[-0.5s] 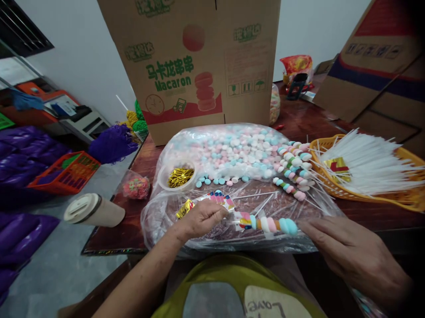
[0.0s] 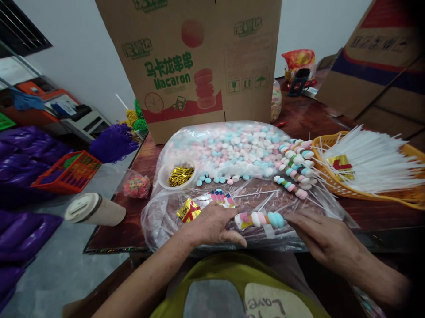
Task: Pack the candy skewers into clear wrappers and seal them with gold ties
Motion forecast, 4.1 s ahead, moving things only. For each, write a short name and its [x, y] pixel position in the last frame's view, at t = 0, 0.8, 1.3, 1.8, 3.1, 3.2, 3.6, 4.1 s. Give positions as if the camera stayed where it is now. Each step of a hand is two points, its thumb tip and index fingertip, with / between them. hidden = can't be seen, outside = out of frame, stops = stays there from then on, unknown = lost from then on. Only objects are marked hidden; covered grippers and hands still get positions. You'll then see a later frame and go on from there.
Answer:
pastel marshmallow candy skewer: [262, 220] [256, 235] [250, 228] [252, 231] [251, 222] [249, 228] [243, 228] [232, 224]
clear wrapper with colorful print: [236, 222] [241, 237] [236, 229] [240, 231] [242, 225] [241, 229] [241, 231] [236, 225]
left hand: [247, 243]/[240, 217] [263, 273]/[273, 234] [251, 248]/[234, 237] [259, 261]/[253, 208] [249, 243]/[239, 227] [256, 257]/[245, 236] [256, 255]/[249, 238] [236, 244]/[241, 214]
right hand: [298, 225]/[284, 220] [286, 231]/[271, 227] [280, 229]/[270, 230] [281, 233]/[270, 234] [286, 223]/[275, 225] [282, 225]/[272, 226] [280, 226]/[273, 230] [266, 221]/[260, 225]

